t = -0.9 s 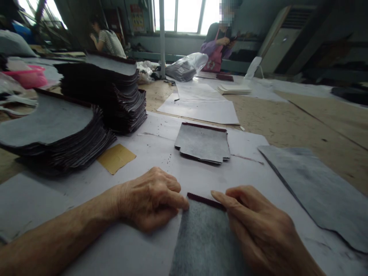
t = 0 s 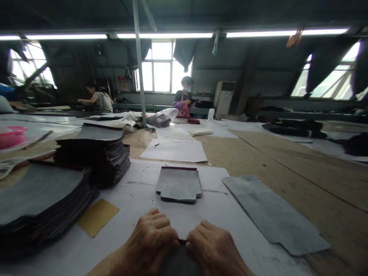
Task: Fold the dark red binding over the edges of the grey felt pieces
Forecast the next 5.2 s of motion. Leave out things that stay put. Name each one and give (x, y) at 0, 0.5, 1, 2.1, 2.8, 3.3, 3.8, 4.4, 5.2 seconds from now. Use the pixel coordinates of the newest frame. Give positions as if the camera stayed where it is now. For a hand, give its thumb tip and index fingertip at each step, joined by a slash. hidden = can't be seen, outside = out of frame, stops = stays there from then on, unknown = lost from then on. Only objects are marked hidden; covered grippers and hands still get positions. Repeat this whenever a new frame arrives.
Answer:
grey felt piece with dark red edge: (182, 265) (183, 256) (184, 201) (177, 183) (181, 186) (173, 186) (176, 185) (179, 182) (179, 182)
grey felt piece with dark red edge: (269, 211) (269, 211) (269, 211) (269, 211) (269, 211) (269, 211) (269, 211) (263, 206) (295, 196)
left hand: (172, 240)/(171, 247) (171, 236)/(171, 245) (168, 169)/(165, 175) (164, 162)/(162, 160) (167, 163)/(165, 162) (164, 164)/(164, 164) unknown
right hand: (193, 239)/(194, 255) (204, 238)/(208, 252) (203, 171)/(209, 178) (192, 165)/(194, 165) (196, 166)/(198, 166) (196, 169)/(201, 166) (265, 219)/(262, 215) (259, 213)/(262, 217) (299, 197)/(299, 195)

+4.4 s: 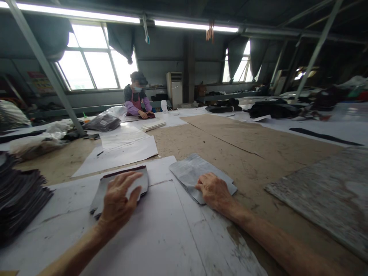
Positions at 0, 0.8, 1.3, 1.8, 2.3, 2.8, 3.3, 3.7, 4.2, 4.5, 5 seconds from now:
grey felt piece with dark red edge: (200, 176) (218, 159) (259, 159) outside outside outside outside outside outside outside outside
left hand: (139, 186)/(142, 177) (185, 189)/(188, 186) (182, 181)/(185, 183) (126, 246)/(136, 240) (130, 237)/(142, 231) (125, 248)/(139, 245) (127, 250)/(140, 245) (127, 249)/(143, 239) (127, 248)/(144, 238) (126, 249)/(143, 242) (128, 250)/(139, 247)
right hand: (196, 184)/(199, 186) (217, 159)/(218, 157) (237, 164)/(233, 167) outside (160, 224)/(154, 221) (158, 231)/(152, 235) (164, 228)/(158, 233) (171, 225)/(163, 229) (175, 222)/(166, 230) (178, 220)/(174, 229) (148, 241)/(140, 241)

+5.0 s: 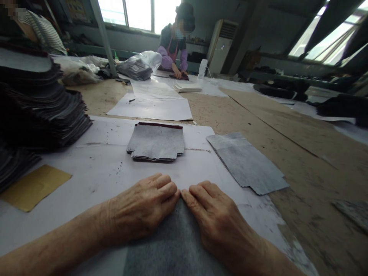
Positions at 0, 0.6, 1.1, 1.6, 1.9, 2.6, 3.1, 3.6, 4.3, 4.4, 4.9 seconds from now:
grey felt piece with dark red edge: (181, 245) (177, 246) (175, 244) (166, 232) (167, 236) (165, 238) (163, 231) (163, 234) (166, 235) (165, 234) (159, 235)
left hand: (170, 203)/(177, 204) (153, 193)/(167, 199) (150, 203)/(166, 201) (133, 195)/(151, 196) (134, 202)/(149, 203) (124, 220)/(125, 228) (119, 217)/(117, 229) (116, 217)/(119, 229) (132, 195)/(137, 196) (138, 188)/(143, 180) (147, 185)/(147, 193)
right hand: (194, 205)/(181, 199) (196, 204)/(178, 194) (190, 203)/(175, 201) (176, 205)/(163, 198) (173, 205)/(155, 193) (167, 197)/(148, 192) (162, 199)/(141, 194) (167, 201)/(140, 196) (172, 196)/(171, 197) (172, 196)/(171, 199) (162, 196)/(162, 196)

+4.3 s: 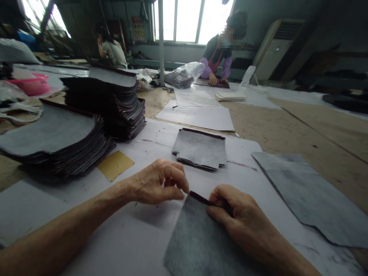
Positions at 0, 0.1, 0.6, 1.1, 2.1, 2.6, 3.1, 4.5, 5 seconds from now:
grey felt piece with dark red edge: (210, 242) (209, 241) (205, 239) (200, 212) (206, 158) (199, 152) (196, 151) (200, 150) (200, 150)
grey felt piece with dark red edge: (311, 193) (311, 193) (311, 193) (311, 193) (311, 193) (311, 193) (311, 193) (294, 186) outside
left hand: (183, 194)/(186, 196) (189, 189)/(191, 183) (194, 189)/(194, 196) (204, 200)/(197, 203) (196, 123)/(186, 130) (188, 125)/(186, 124) (186, 124)/(185, 128) (284, 195)/(284, 189) (286, 197)/(284, 190)
right hand: (214, 207)/(214, 207) (215, 206)/(216, 209) (208, 204)/(207, 203) (210, 201)/(210, 209) (232, 134)/(235, 144) (223, 135)/(225, 137) (213, 139)/(222, 130) (300, 191)/(301, 195) outside

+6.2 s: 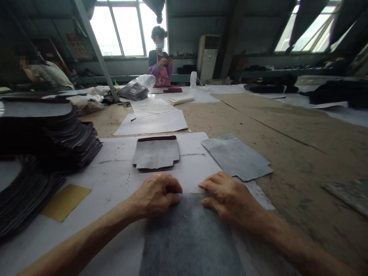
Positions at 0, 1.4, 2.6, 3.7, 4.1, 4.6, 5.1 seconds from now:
grey felt piece with dark red edge: (190, 242) (189, 235) (196, 232) (200, 229) (199, 230) (202, 233) (189, 240)
left hand: (176, 198)/(181, 198) (174, 207)/(186, 207) (191, 205)/(203, 208) (193, 219)/(214, 202) (193, 220)/(215, 202) (189, 205)/(208, 194) (178, 201)/(188, 202)
right hand: (205, 198)/(198, 188) (209, 204)/(199, 203) (231, 192)/(218, 190) (236, 210)/(219, 204) (238, 204)/(222, 194) (238, 208)/(218, 201) (230, 208)/(211, 205)

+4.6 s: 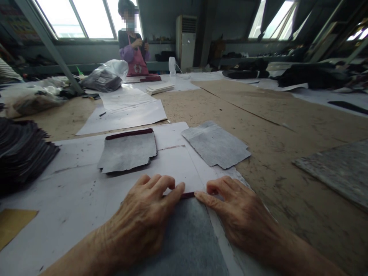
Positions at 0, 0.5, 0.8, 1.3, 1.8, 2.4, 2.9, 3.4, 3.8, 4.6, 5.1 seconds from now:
grey felt piece with dark red edge: (175, 245) (164, 255) (164, 254) (157, 255) (155, 253) (149, 248) (149, 247) (148, 245) (147, 244) (149, 241) (150, 246)
left hand: (165, 207)/(186, 190) (151, 206)/(164, 203) (154, 211)/(157, 214) (155, 212)/(155, 216) (130, 204)/(143, 211) (130, 208)/(140, 212) (118, 209)/(131, 215) (119, 210)/(128, 219) (112, 220)/(122, 220) (110, 255)/(127, 234) (112, 253)/(129, 231)
right hand: (218, 201)/(198, 196) (209, 204)/(190, 203) (205, 191)/(199, 198) (173, 209)/(158, 202) (173, 208)/(160, 197) (153, 211)/(148, 207) (157, 210)/(144, 200) (144, 213)/(134, 211) (145, 209)/(136, 212) (151, 206)/(126, 204) (151, 207)/(122, 208)

